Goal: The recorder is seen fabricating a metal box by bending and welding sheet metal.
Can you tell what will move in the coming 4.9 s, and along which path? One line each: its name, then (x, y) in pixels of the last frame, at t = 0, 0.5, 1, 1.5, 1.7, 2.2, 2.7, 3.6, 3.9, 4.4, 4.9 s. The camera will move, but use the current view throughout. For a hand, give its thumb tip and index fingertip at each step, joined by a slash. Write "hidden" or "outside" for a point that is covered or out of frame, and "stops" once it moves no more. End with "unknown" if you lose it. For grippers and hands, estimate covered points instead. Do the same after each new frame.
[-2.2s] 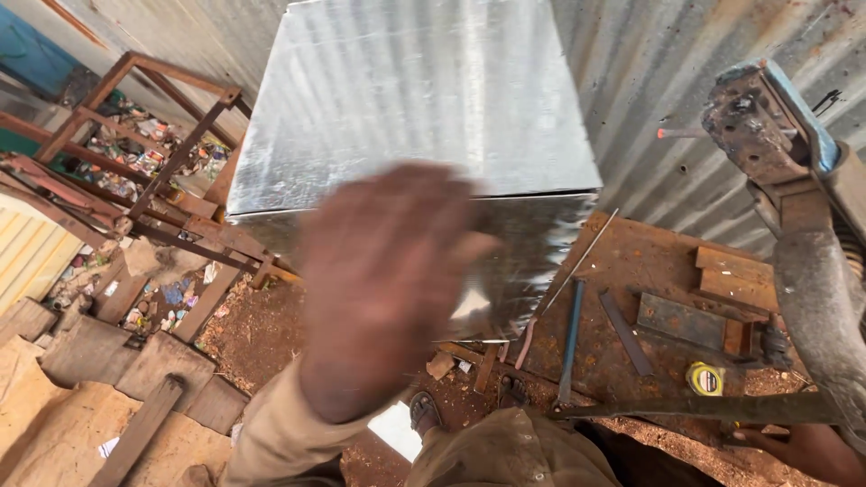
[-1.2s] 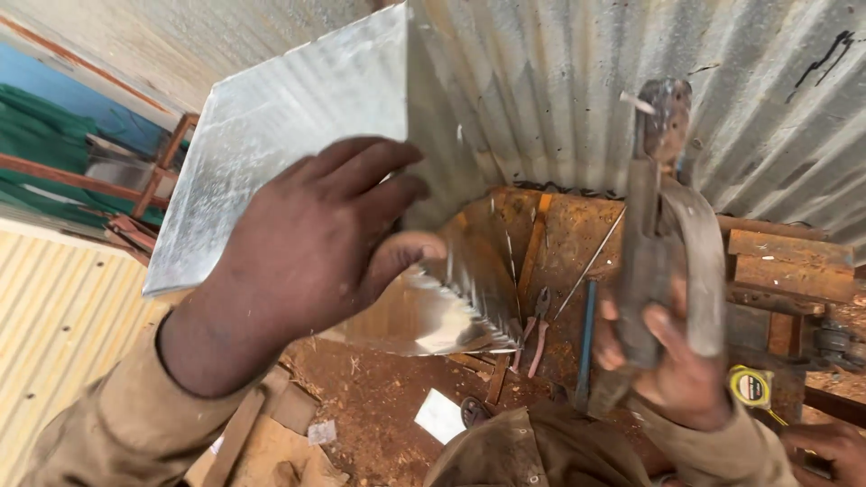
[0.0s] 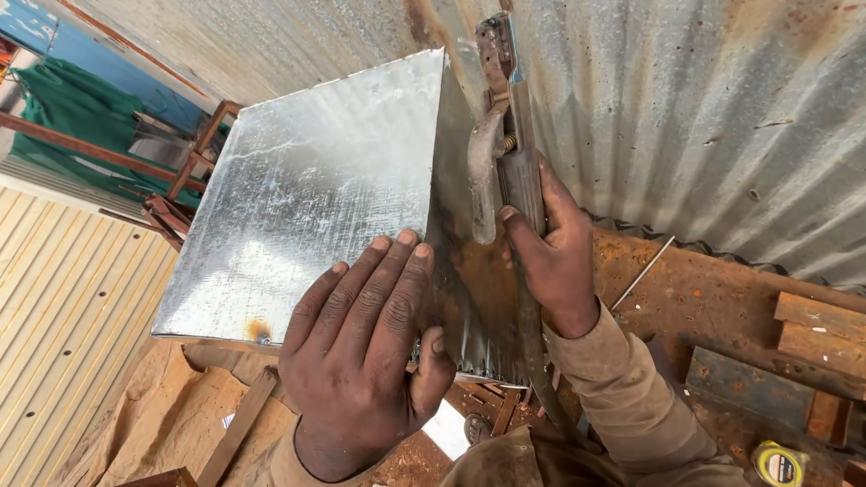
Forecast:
galvanized sheet metal box: (338, 216) (341, 222) (342, 221) (337, 229) (340, 226) (344, 231) (345, 235) (344, 238) (344, 235) (338, 231) (340, 229)
welding electrode holder: (509, 135) (495, 147) (497, 150) (526, 142) (529, 155) (504, 218) (504, 208) (488, 205) (508, 201) (501, 237) (499, 253)
left hand: (426, 317)/(419, 248) (428, 320)/(424, 255) (434, 322)/(426, 253) (434, 331)/(416, 253) (446, 326)/(407, 274) (448, 329)/(411, 319) (449, 328)/(412, 313) (450, 332)/(415, 314) (450, 333)/(415, 315) (460, 340)/(410, 328) (475, 353)/(420, 331)
right hand: (507, 212)/(527, 148) (499, 219)/(513, 154) (498, 221)/(507, 167) (513, 224)/(520, 189) (527, 239)/(540, 177) (508, 300)/(519, 233) (508, 289)/(526, 222) (500, 288)/(511, 221) (513, 286)/(509, 244) (525, 316)/(517, 258) (520, 332)/(516, 270)

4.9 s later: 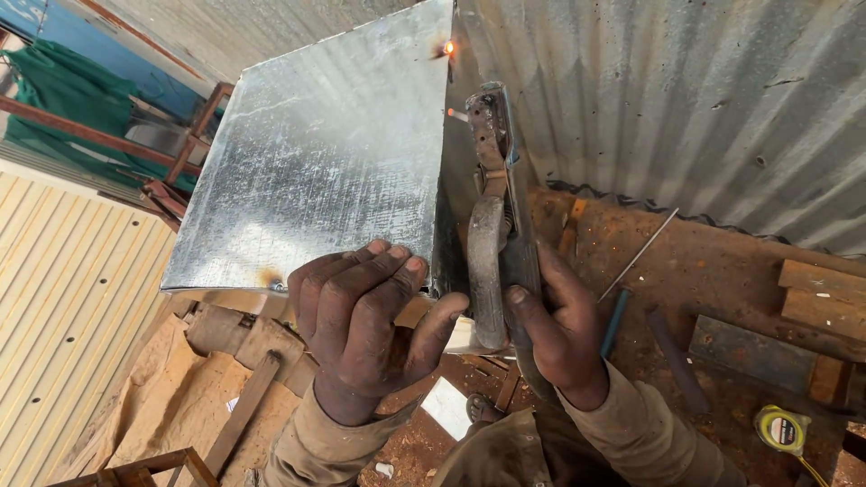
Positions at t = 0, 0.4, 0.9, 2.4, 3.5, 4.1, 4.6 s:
galvanized sheet metal box: (342, 176) (344, 177) (340, 170) (380, 159) (371, 161) stops
welding electrode holder: (498, 214) (498, 212) (520, 218) (503, 237) (509, 212) (512, 219) (508, 213)
left hand: (470, 296)/(418, 274) (464, 290)/(419, 267) (466, 294)/(413, 261) (444, 243)/(414, 205) (447, 234)/(401, 201) (442, 233)/(389, 198) (445, 236)/(391, 201)
right hand: (518, 290)/(515, 231) (516, 293)/(512, 237) (536, 301)/(532, 245) (529, 308)/(525, 259) (530, 293)/(534, 229) (534, 296)/(533, 240) (527, 290)/(533, 227)

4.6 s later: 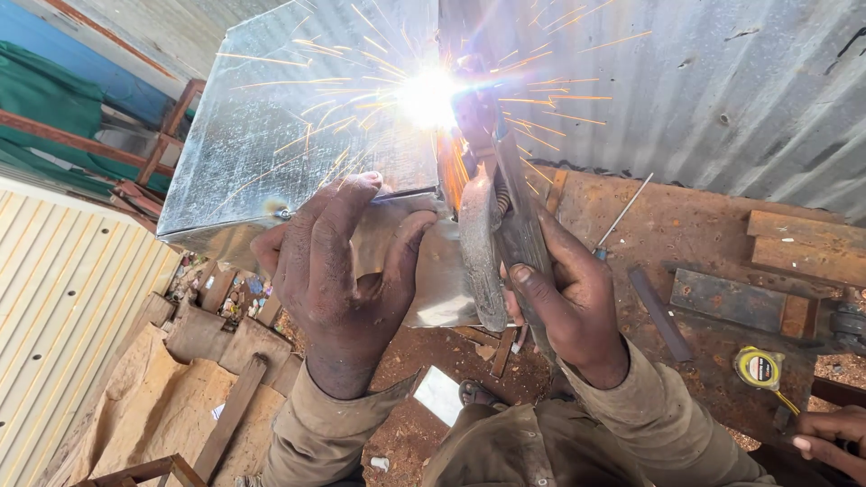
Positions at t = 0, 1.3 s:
welding electrode holder: (494, 189) (512, 225)
right hand: (520, 269)/(521, 202) (538, 277)/(527, 226)

